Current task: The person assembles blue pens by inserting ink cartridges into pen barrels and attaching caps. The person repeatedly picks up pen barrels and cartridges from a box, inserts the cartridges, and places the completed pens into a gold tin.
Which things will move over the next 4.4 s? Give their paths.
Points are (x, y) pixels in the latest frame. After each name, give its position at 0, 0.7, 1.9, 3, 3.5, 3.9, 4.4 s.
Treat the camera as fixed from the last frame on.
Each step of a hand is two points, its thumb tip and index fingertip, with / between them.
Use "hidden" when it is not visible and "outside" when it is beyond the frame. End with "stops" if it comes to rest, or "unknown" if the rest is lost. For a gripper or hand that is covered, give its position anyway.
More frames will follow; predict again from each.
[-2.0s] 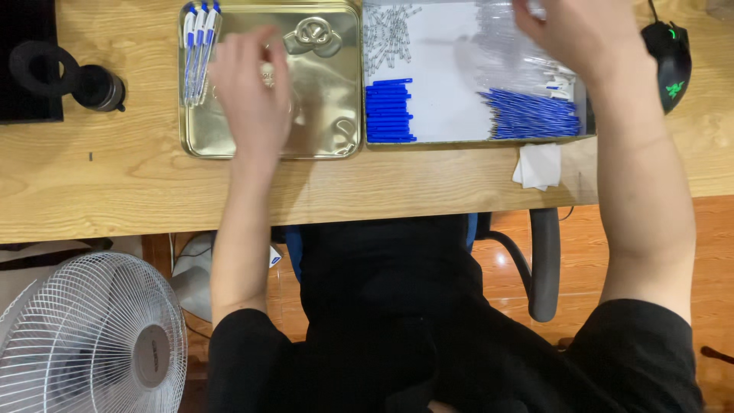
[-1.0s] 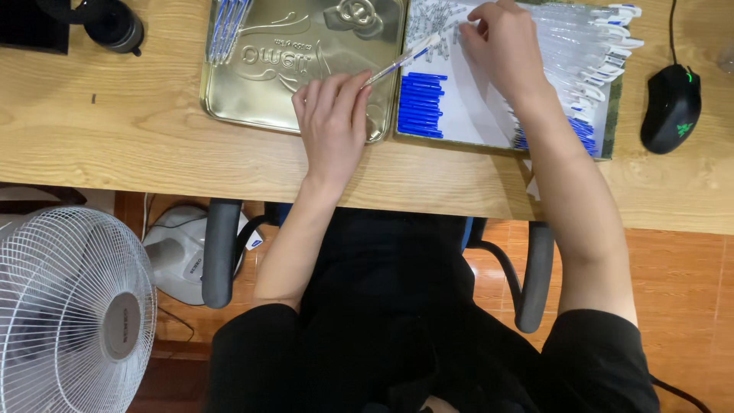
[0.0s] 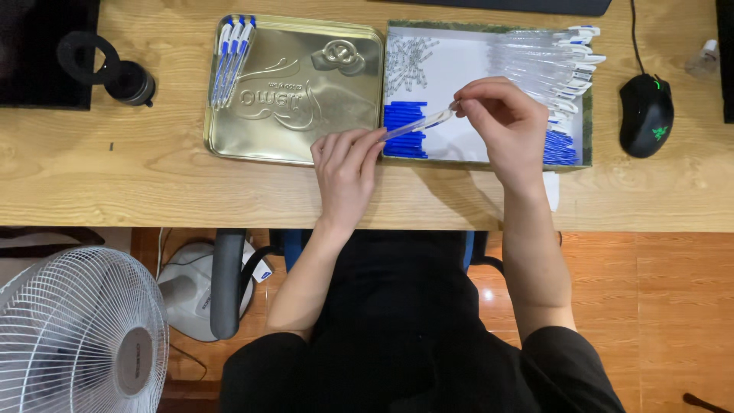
clear pen barrel with white clip: (415, 126) (416, 130) (414, 134) (422, 141) (405, 147) (377, 135) (406, 148)
thin blue ink cartridge: hidden hidden hidden (504, 116) (410, 142) hidden hidden
blue plastic pen cap: hidden hidden hidden hidden hidden (406, 105) (421, 97)
left hand: (381, 143)/(385, 130) (387, 145)/(391, 133) (393, 148)/(395, 138) (395, 154)/(399, 143) (405, 153)/(403, 126) (373, 141)/(380, 122) (404, 153)/(413, 133)
right hand: (464, 101)/(462, 97) (466, 112)/(464, 104) (533, 137)/(535, 128) (484, 123)/(483, 120) (423, 130)/(433, 108) (433, 106)/(427, 96) (423, 109)/(422, 101)

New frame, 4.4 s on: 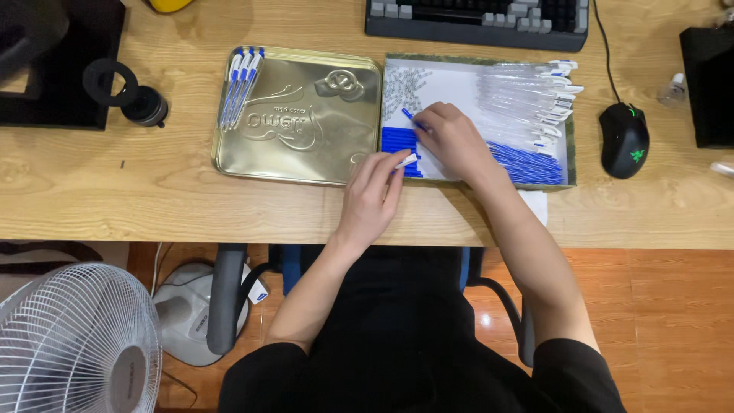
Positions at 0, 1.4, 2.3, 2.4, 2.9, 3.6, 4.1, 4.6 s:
clear pen barrel with white clip: (401, 164) (391, 167) (403, 176) (401, 177) (397, 179) (417, 180) (415, 177) (410, 184)
blue plastic pen cap: (415, 119) (436, 152) (438, 163) (435, 162) (421, 164) (439, 169) (427, 174) (421, 180)
left hand: (400, 169)/(407, 150) (399, 168)/(399, 153) (415, 178)/(413, 164) (413, 179)/(412, 164) (398, 181)/(399, 169) (417, 183)/(421, 171) (416, 185)/(421, 164) (414, 192)/(413, 166)
right hand: (417, 130)/(416, 123) (429, 157)/(436, 145) (428, 165)/(443, 151) (430, 161)/(437, 147) (420, 160)/(424, 144) (438, 169)/(450, 145) (446, 186)/(436, 162) (439, 195)/(427, 177)

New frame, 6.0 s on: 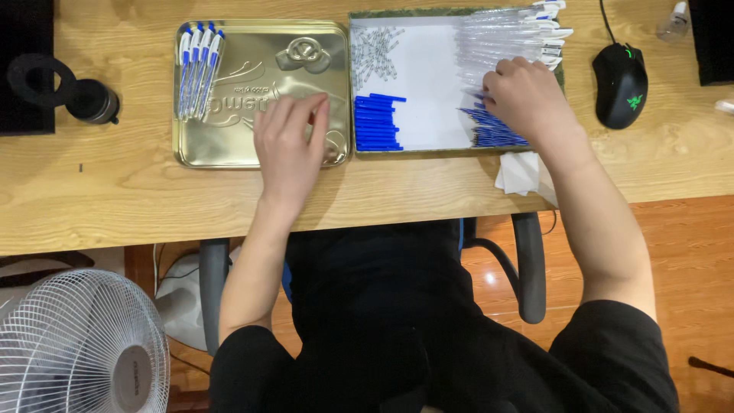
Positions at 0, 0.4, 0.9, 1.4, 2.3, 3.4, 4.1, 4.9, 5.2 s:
clear pen barrel with white clip: hidden (445, 129) (340, 159) (347, 158) (414, 177) (378, 169) (380, 184) (363, 180) (373, 177)
thin blue ink cartridge: hidden hidden hidden hidden hidden (467, 159) (435, 154) hidden hidden
blue plastic pen cap: (388, 98) (388, 98) (388, 98) (388, 98) (388, 98) (388, 98) (388, 98) (417, 94) (430, 132)
left hand: (326, 105)/(325, 96) (395, 150)/(415, 155) (350, 162)/(369, 165) (345, 165)/(363, 150) (420, 183)/(423, 160) (390, 174)/(386, 154) (386, 185)/(384, 170) (379, 179)/(376, 164) (386, 178)/(383, 162)
right hand: (492, 95)/(501, 95) (439, 154)/(432, 152) (404, 73)/(397, 76) (426, 67)/(414, 63) (437, 171)/(438, 168) (459, 154)/(446, 153) (409, 169)/(404, 166) (423, 110)/(415, 94) (423, 145)/(435, 99)

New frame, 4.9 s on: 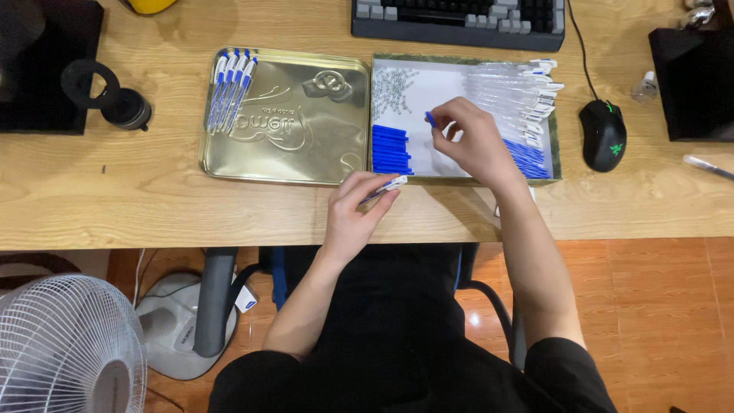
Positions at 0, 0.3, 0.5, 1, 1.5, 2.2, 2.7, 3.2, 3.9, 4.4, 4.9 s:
clear pen barrel with white clip: (382, 190) (393, 186) (395, 187) (394, 186) (395, 187) (400, 186) (406, 187) (409, 174) (408, 180) (401, 169) (320, 132)
blue plastic pen cap: (431, 119) (448, 150) (435, 165) (426, 168) (431, 170) (430, 168) (427, 178) (435, 165) (427, 173) (417, 161) hidden
left hand: (397, 191)/(396, 176) (404, 189)/(404, 174) (404, 190)/(405, 175) (399, 189)/(399, 174) (399, 189)/(400, 176) (394, 187)/(399, 175) (413, 189)/(415, 174) (417, 182)/(416, 153) (417, 187)/(414, 159) (400, 175)/(400, 155) (269, 59)/(254, 62)
right hand: (435, 135)/(430, 119) (440, 161)/(452, 122) (427, 166)/(443, 139) (421, 169)/(432, 151) (428, 172)/(443, 155) (436, 166)/(431, 147) (426, 179)/(431, 171) (462, 178)/(453, 159) (451, 188)/(443, 163) (467, 188)/(457, 164) (529, 169)/(514, 167)

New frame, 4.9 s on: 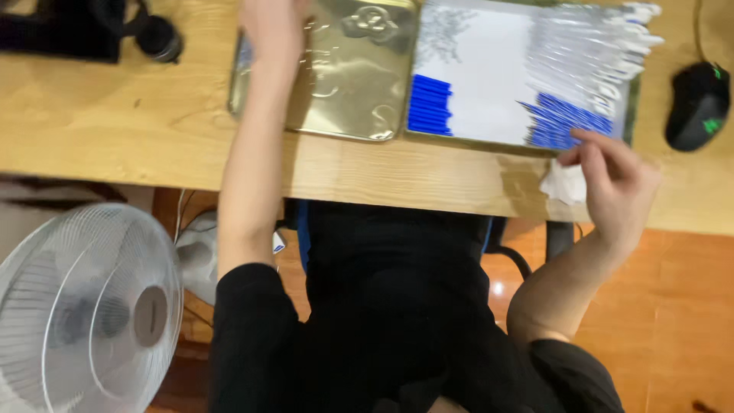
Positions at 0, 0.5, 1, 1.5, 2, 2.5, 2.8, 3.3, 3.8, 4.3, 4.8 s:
clear pen barrel with white clip: (354, 80) (276, 36) stops
clear pen barrel with white clip: hidden hidden (525, 108) (404, 123) (337, 143) (394, 134) (428, 141) (436, 97) (446, 112) (456, 128) (463, 143)
small metal spring: hidden hidden hidden hidden hidden (464, 96) (459, 126) (522, 48) (504, 82) (486, 115) (488, 132)
left hand: outside (377, 108)/(378, 103) (432, 143)/(438, 128) (374, 150)/(366, 134) (351, 148)/(346, 141) (421, 137)/(421, 113) (453, 134)/(457, 120) (454, 95)/(454, 93) (451, 57)/(452, 34) (470, 142)/(479, 113) (472, 154)/(482, 129)
right hand: (591, 142)/(573, 138) (584, 85)/(585, 88) (523, 127)/(529, 114) (473, 65)/(461, 62) (486, 49)/(473, 27) (471, 103)/(456, 78) (468, 126)/(457, 109) (513, 57)/(520, 57) (537, 63)/(539, 60) (490, 111)/(498, 106) (487, 143)/(493, 136)

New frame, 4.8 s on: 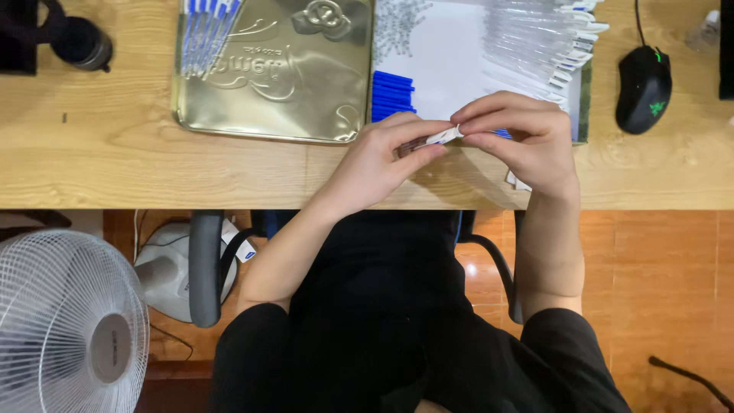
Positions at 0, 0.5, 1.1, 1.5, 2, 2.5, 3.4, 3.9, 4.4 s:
clear pen barrel with white clip: (434, 140) (427, 147) (403, 135) (400, 138) (402, 150) (375, 140) (376, 142) (405, 151) (414, 157)
thin blue ink cartridge: hidden hidden (545, 76) (544, 115) (487, 120) (433, 103) hidden hidden hidden
blue plastic pen cap: hidden hidden hidden hidden hidden hidden (423, 119) (455, 141) (459, 146)
left hand: (443, 151)/(452, 124) (435, 155)/(452, 130) (413, 137)/(426, 121) (425, 137)/(427, 120) (429, 150)/(431, 133) (400, 135)/(400, 116) (402, 132)/(405, 110) (427, 152)/(428, 135) (431, 156)/(437, 140)
right hand: (458, 138)/(463, 131) (522, 120)/(527, 120) (538, 85)/(547, 66) (500, 119)/(508, 108) (440, 135)/(453, 125) (430, 86)/(425, 79) (427, 118)/(427, 114) (431, 146)/(434, 141) (447, 152)/(451, 146)

